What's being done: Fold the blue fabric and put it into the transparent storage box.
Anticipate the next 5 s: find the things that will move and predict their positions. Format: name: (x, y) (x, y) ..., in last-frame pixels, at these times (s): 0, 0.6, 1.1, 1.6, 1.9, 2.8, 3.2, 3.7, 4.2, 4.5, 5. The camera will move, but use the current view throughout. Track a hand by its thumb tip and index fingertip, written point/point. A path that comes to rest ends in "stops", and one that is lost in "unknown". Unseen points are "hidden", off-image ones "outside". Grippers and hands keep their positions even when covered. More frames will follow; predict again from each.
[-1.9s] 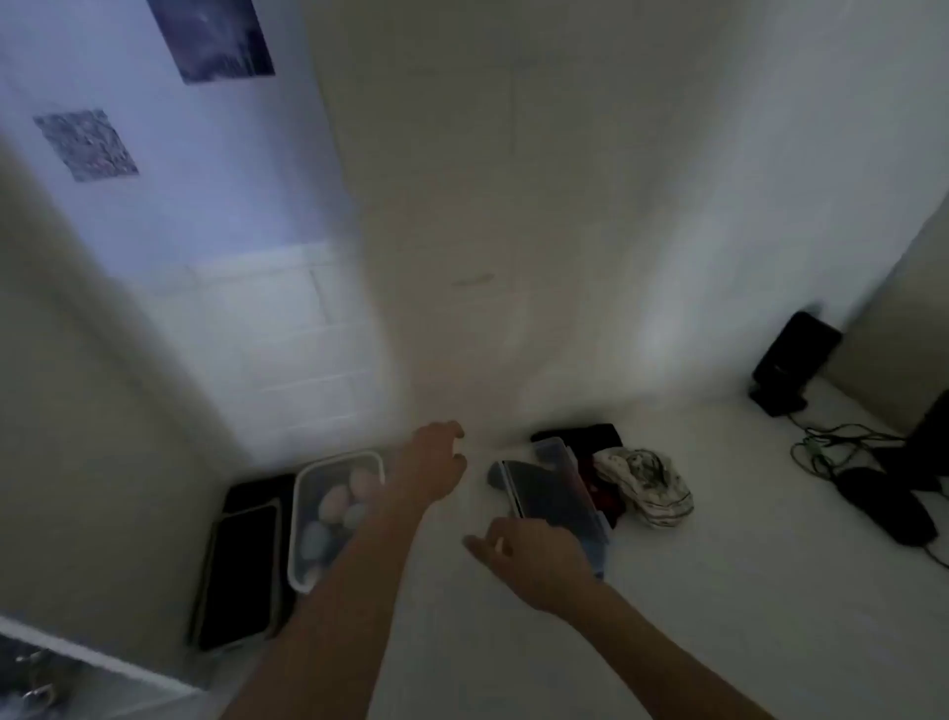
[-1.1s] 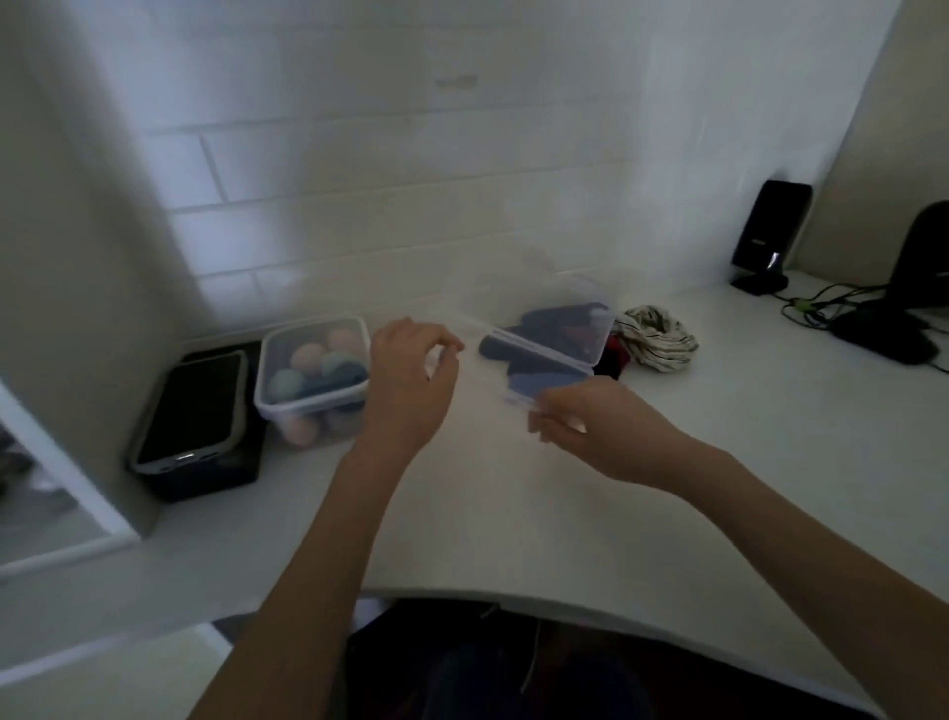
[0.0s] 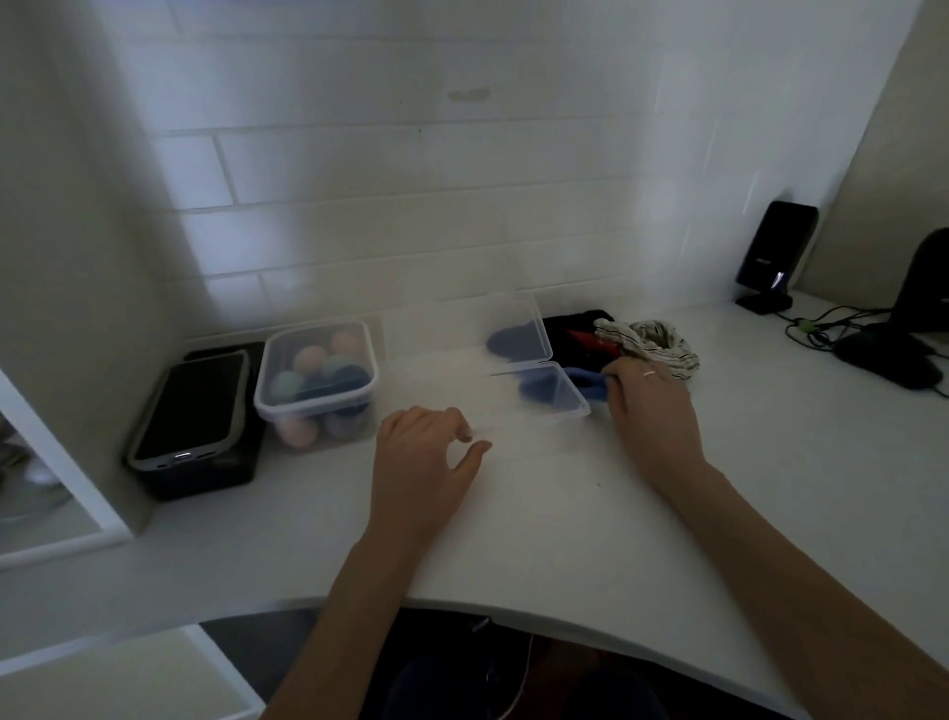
transparent storage box with hinged lid: (480, 404) (499, 430) (521, 408) stops
blue fabric band: (566, 386) (546, 356) (517, 379) (512, 378) (493, 355) (490, 343) (487, 340) (486, 341) (497, 349) (497, 349) (496, 385)
left hand: (484, 442)/(464, 444) (500, 454)/(490, 451) (528, 366)/(527, 344) (526, 357)/(518, 330) (489, 329)/(496, 314) (473, 319)/(488, 307) (465, 308)/(486, 304) (491, 343)/(475, 301) (503, 373)/(488, 355) (491, 368)/(481, 348) (447, 371)/(482, 342)
right hand: (615, 380)/(614, 387) (548, 272)/(537, 282) (513, 294)/(513, 313) (519, 283)/(522, 291) (506, 286)/(496, 301) (504, 322)/(484, 308) (511, 342)/(488, 327) (488, 327)/(481, 310) (481, 322)/(477, 319) (495, 292)/(485, 302) (491, 368)/(493, 366)

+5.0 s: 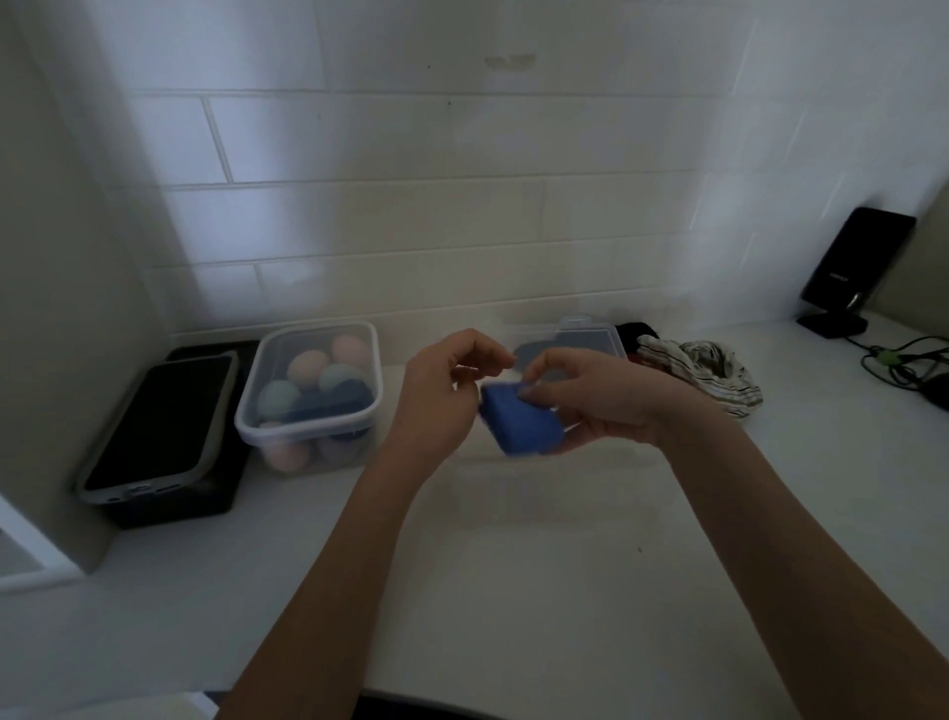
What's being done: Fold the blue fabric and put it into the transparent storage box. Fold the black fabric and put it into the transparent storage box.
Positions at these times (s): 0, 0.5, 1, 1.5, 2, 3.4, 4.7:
blue fabric band: (520, 419) (481, 480) (483, 485) stops
black fabric band: hidden (583, 376) (583, 376) (583, 376) (583, 376) (537, 336) (524, 311)
left hand: (463, 396)/(507, 366) (453, 392)/(491, 395) (455, 392)/(486, 402) (455, 392)/(488, 402) (453, 395)/(488, 406) (519, 298)/(549, 271) (538, 329)/(532, 321)
right hand: (516, 396)/(519, 392) (494, 446)/(510, 420) (484, 486)/(465, 446) (487, 485)/(459, 451) (691, 327)/(678, 326) (547, 273)/(534, 242) (534, 292)/(527, 287)

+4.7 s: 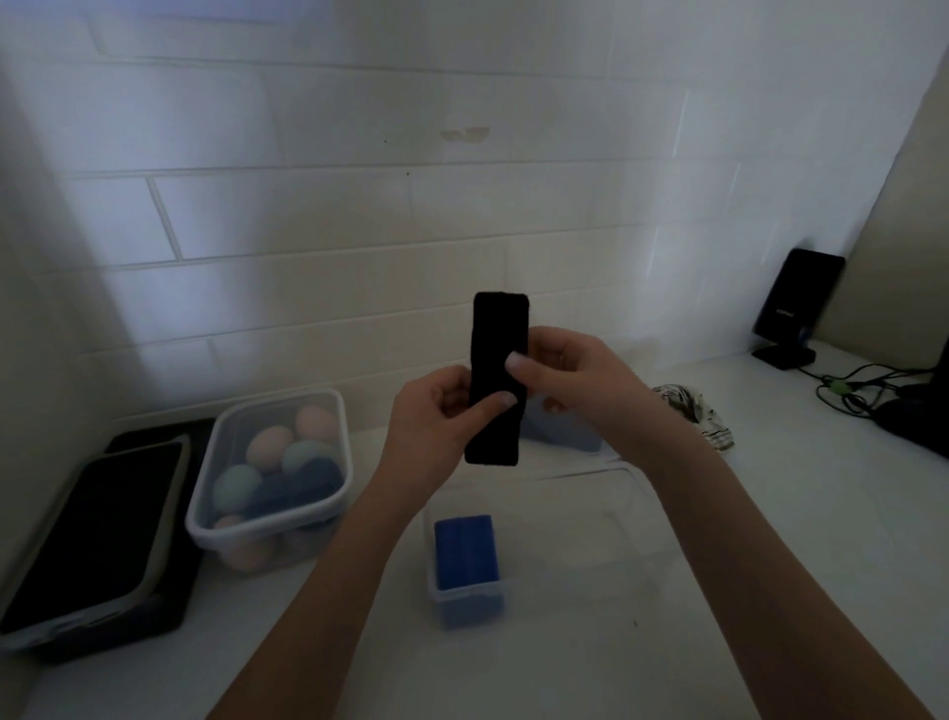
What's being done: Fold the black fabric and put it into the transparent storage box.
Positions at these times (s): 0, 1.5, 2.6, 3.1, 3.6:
black fabric band: (497, 379) (479, 382) (514, 432) (519, 555) (521, 560)
left hand: (512, 395)/(506, 388) (475, 379)/(488, 364) (500, 433)/(500, 393) (481, 559)/(500, 542) (479, 551)/(513, 524)
right hand: (505, 359)/(498, 355) (478, 370)/(479, 376) (510, 392)/(520, 386) (524, 527)/(513, 522) (517, 555)/(501, 525)

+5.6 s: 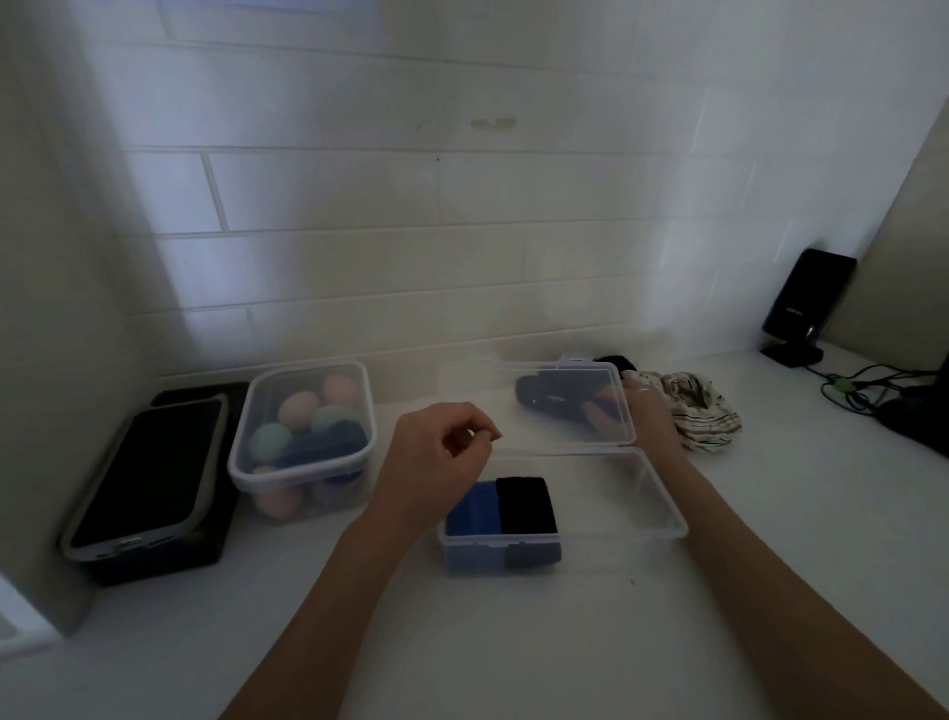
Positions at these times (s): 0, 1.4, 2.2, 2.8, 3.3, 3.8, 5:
black fabric band: (566, 396) (610, 366) (560, 365) (551, 357) (591, 367) (553, 326) (549, 376)
left hand: (482, 430)/(499, 435) (584, 391)/(568, 323) (581, 376)/(581, 360) (557, 351)/(573, 372) (584, 384)/(586, 419) (530, 358)/(537, 352) (550, 378)/(578, 358)
right hand: (587, 400)/(591, 402) (588, 326)/(576, 316) (584, 301)/(595, 269) (576, 298)/(547, 359) (607, 268)/(592, 333) (554, 342)/(546, 323) (538, 355)/(542, 326)

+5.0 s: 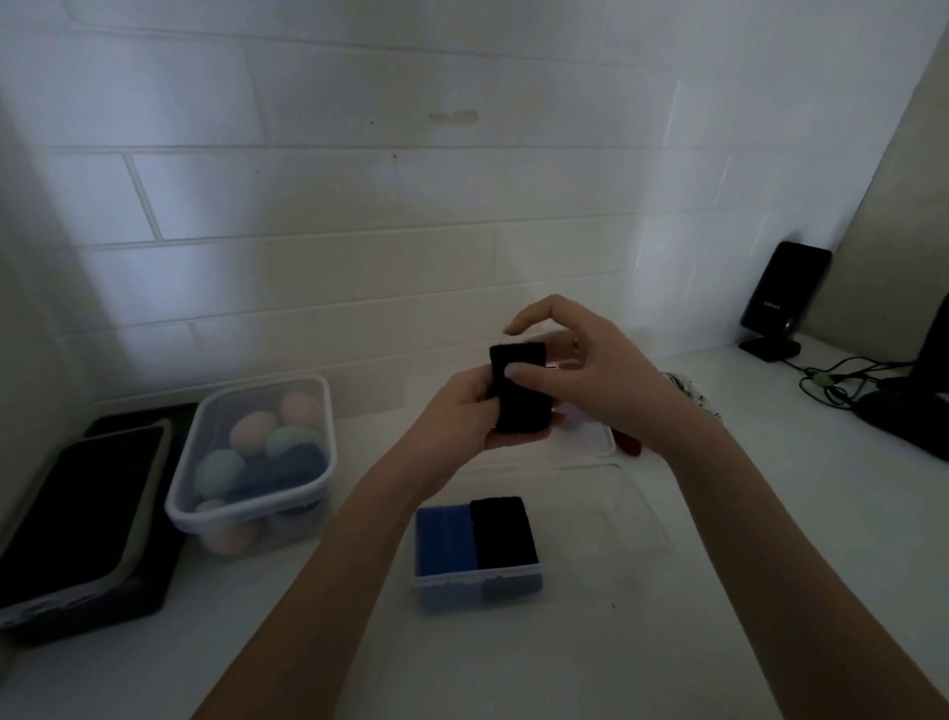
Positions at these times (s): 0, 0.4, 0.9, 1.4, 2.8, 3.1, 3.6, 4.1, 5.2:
black fabric band: (520, 387) (546, 379) (538, 396) (539, 403) (537, 535) (535, 535) (536, 534) (555, 536) (555, 536)
black fabric band: (563, 392) (563, 392) (563, 392) (563, 392) (563, 392) (563, 392) (563, 392) (563, 392) (586, 297)
left hand: (522, 390)/(550, 369) (529, 353)/(567, 367) (548, 405)/(554, 392) (545, 409)/(553, 391) (530, 559)/(542, 532) (534, 559)/(542, 538) (519, 550)/(539, 540) (484, 441)/(480, 449) (460, 415)/(469, 426)
right hand: (506, 368)/(510, 336) (534, 362)/(535, 330) (529, 356)/(514, 346) (537, 366)/(533, 359) (540, 566)/(524, 522) (532, 574)/(529, 528) (534, 577)/(531, 524) (621, 346)/(606, 363) (610, 276)/(597, 266)

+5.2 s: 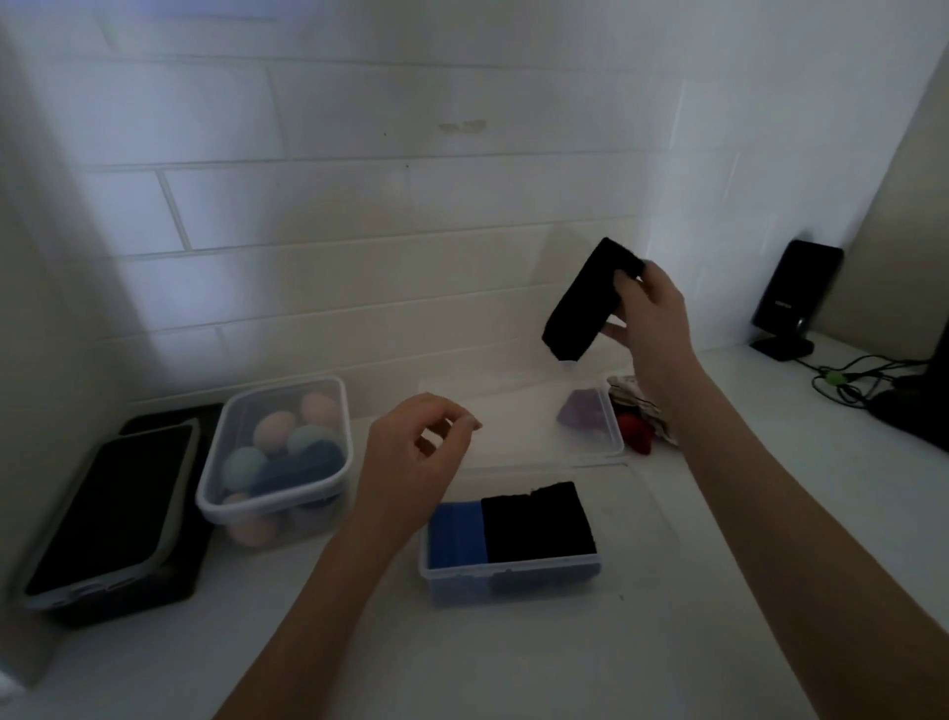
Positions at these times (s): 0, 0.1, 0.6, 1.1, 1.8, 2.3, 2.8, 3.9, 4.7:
black fabric band: (590, 298) (581, 297) (524, 357) (512, 373) (500, 382) (511, 390) (519, 399) (602, 514) (601, 530)
left hand: (470, 413)/(480, 423) (483, 381)/(483, 362) (540, 373)/(540, 354) (507, 363)/(539, 366) (466, 336)/(517, 343) (520, 395)/(511, 334) (542, 408)/(540, 369) (557, 528)/(573, 513) (559, 530)/(604, 522)
right hand: (616, 277)/(604, 268) (607, 277)/(593, 263) (530, 321)/(514, 305) (518, 370)/(500, 334) (537, 397)/(482, 369) (530, 342)/(525, 385) (513, 374)/(490, 373) (590, 487)/(593, 475) (597, 549)/(564, 516)

